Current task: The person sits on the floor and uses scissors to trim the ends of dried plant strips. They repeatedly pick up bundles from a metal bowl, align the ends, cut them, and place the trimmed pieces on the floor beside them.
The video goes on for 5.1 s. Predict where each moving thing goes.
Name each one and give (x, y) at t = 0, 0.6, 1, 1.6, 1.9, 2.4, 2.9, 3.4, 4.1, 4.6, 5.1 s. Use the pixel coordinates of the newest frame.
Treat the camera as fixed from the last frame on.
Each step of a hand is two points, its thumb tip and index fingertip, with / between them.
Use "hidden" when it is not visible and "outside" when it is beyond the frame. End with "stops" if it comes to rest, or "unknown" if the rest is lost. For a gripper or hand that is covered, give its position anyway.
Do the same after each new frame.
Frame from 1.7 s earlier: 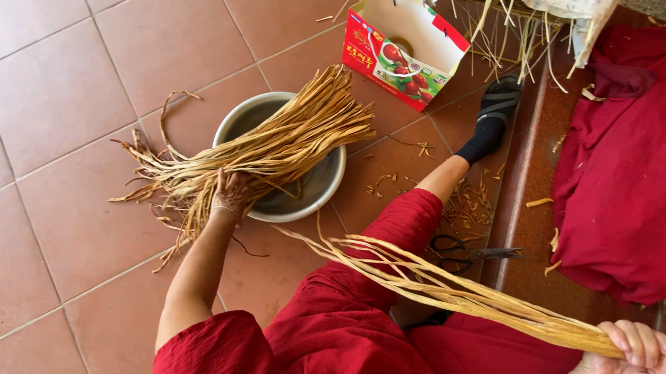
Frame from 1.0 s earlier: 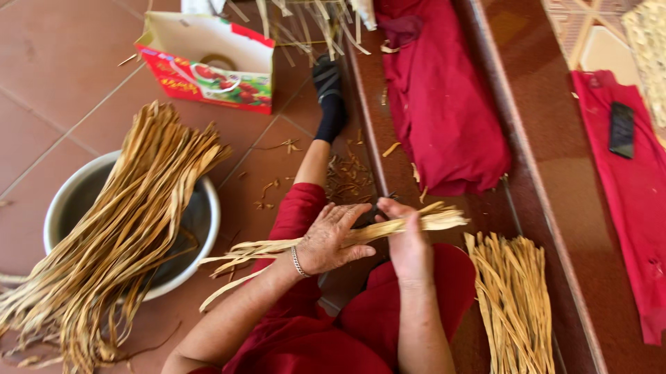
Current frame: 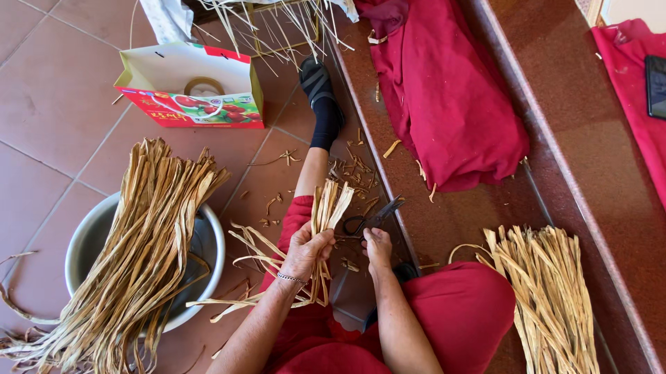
small bunch of dried plant strips: (310, 255) (322, 233) (315, 230) (318, 219) (317, 239) (319, 275) (327, 286) (327, 285) (327, 293) (328, 294) (333, 296)
black-handled scissors: (371, 221) (368, 217) (357, 208) (358, 200) (367, 196) (375, 254) (375, 263) (375, 265) (374, 267) (378, 267) (370, 270)
left hand: (332, 227)/(333, 225) (337, 220)/(336, 219) (329, 215)/(327, 216) (336, 208)/(332, 204) (336, 228)/(332, 225) (341, 266)/(338, 258) (350, 277)/(348, 269) (351, 278)/(348, 271) (350, 277)/(347, 276) (347, 277)/(346, 279) (353, 278)/(354, 275)
right hand: (362, 218)/(370, 218) (366, 206)/(398, 209) (361, 204)/(381, 194) (353, 198)/(372, 184) (370, 190)/(365, 189) (393, 291)/(376, 254) (396, 306)/(378, 270) (392, 298)/(376, 278) (398, 305)/(379, 271) (409, 303)/(378, 284) (396, 307)/(375, 277)

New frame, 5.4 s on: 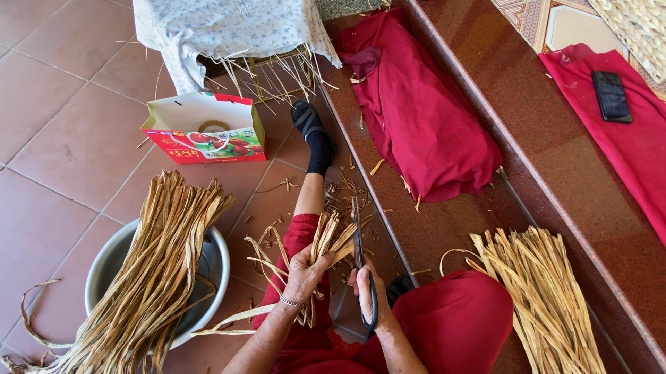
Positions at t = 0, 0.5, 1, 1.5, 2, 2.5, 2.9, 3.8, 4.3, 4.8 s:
left hand: (333, 251)/(335, 249) (334, 251)/(336, 249) (324, 242)/(330, 242) (332, 247)/(332, 245) (332, 248)/(333, 249) (326, 245)/(327, 245) stops
right hand: (366, 269)/(356, 254) (362, 271)/(352, 257) (366, 269)/(353, 250) (365, 269)/(350, 249) (360, 270)/(346, 262) (360, 275)/(344, 256) (359, 272)/(343, 267) (356, 271)/(345, 255) stops

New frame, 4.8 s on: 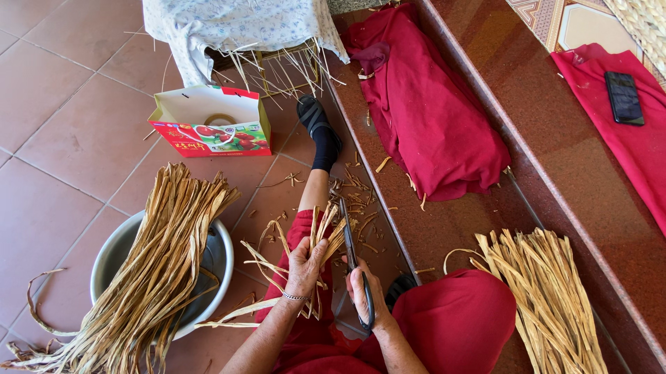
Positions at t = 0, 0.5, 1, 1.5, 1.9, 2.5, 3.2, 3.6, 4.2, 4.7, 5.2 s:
left hand: (325, 240)/(327, 246) (328, 239)/(329, 241) (329, 240)/(331, 245) (329, 243)/(334, 249) (328, 242)/(328, 231) (334, 248)/(333, 235) (328, 243)/(325, 228) (327, 243)/(324, 228) (331, 241)/(325, 231) (327, 244)/(326, 244) (330, 246)/(328, 246)

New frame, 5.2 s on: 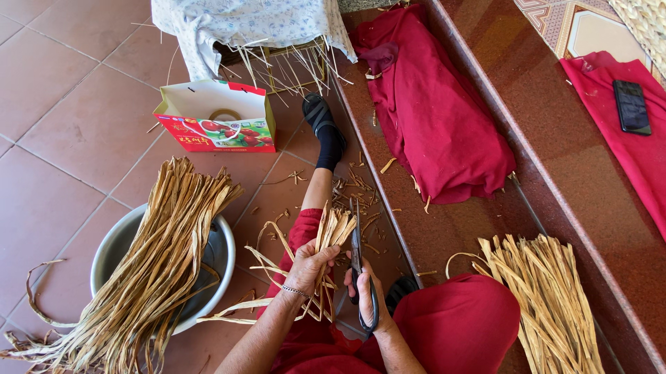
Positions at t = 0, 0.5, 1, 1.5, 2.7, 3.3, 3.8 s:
small bunch of dried plant strips: (317, 264) (316, 265) (303, 261) (315, 250) (321, 254) (297, 234) (307, 232)
black-handled scissors: (358, 267) (367, 264) (406, 227) (419, 222) (412, 221) stops
left hand: (337, 247)/(335, 247) (336, 246)/(334, 248) (333, 252)/(332, 234) (354, 241)/(348, 234) (300, 215)/(305, 216) (273, 189)/(278, 187) (290, 186)/(296, 184)
right hand: (366, 272)/(350, 254) (373, 265)/(354, 262) (398, 237)/(416, 216) (413, 232)/(432, 209) (377, 286)/(373, 291) (345, 293)/(350, 293) (345, 306)/(355, 304)

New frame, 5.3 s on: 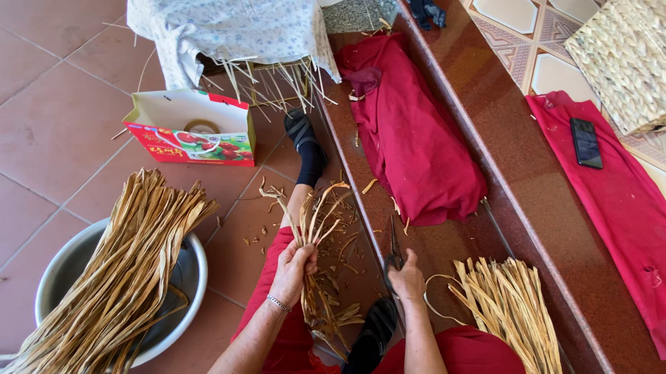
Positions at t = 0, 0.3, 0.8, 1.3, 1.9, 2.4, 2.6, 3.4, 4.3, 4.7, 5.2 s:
small bunch of dried plant strips: (308, 272) (314, 277) (319, 284) (319, 283) (327, 293) (323, 295) (323, 297) (317, 300) (322, 297) (323, 297) (327, 302)
black-handled scissors: (394, 258) (382, 274) (347, 305) (365, 299) (376, 304) (378, 302) (384, 301) (385, 313) (402, 319) (368, 323) (371, 323)
left hand: (311, 246)/(317, 245) (319, 249)/(321, 242) (325, 258)/(326, 251) (326, 264)/(329, 259) (335, 274)/(338, 276) (338, 282)/(336, 293) (338, 287)/(336, 295) (332, 290)/(336, 288) (333, 277)/(335, 279) (333, 274)/(339, 272) (343, 282)/(348, 282)
right hand: (384, 261)/(406, 249) (374, 278)/(371, 268) (345, 312)/(341, 296) (371, 306)/(353, 291) (378, 307)/(360, 297) (391, 311)/(365, 287) (397, 312)/(368, 288) (397, 326)/(371, 298) (405, 335)/(382, 306) (380, 335)/(355, 315) (377, 327)/(356, 320)

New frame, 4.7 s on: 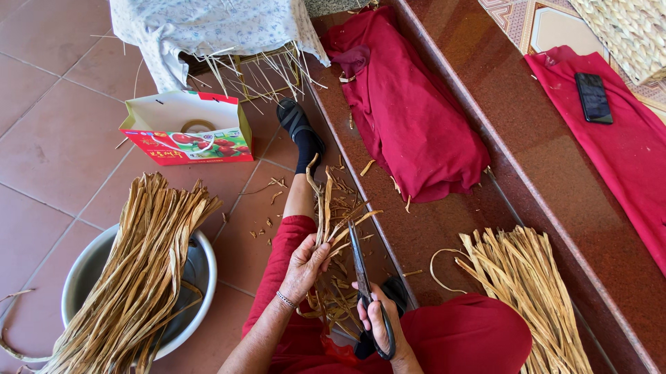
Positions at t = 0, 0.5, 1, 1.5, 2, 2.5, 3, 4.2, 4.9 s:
small bunch of dried plant strips: (319, 268) (323, 272) (319, 278) (311, 288) (299, 283) (297, 282) (295, 282) (286, 255) (351, 269)
black-handled scissors: (364, 289) (369, 289) (380, 280) (392, 278) (388, 283) (381, 283) (383, 280) (401, 225) (410, 240)
left hand: (327, 246)/(334, 244) (337, 252)/(343, 252) (328, 272)/(336, 274) (320, 287)/(327, 288) (302, 277)/(309, 281) (301, 281)/(304, 287) (299, 277)/(304, 282) (290, 231)/(293, 228) (335, 265)/(328, 239)
right hand: (376, 299)/(354, 284) (375, 293)/(356, 290) (403, 286)/(366, 270) (407, 292)/(384, 264) (407, 294)/(379, 272) (392, 290)/(370, 283) (412, 293)/(371, 273) (400, 233)/(410, 205) (342, 269)/(349, 264)

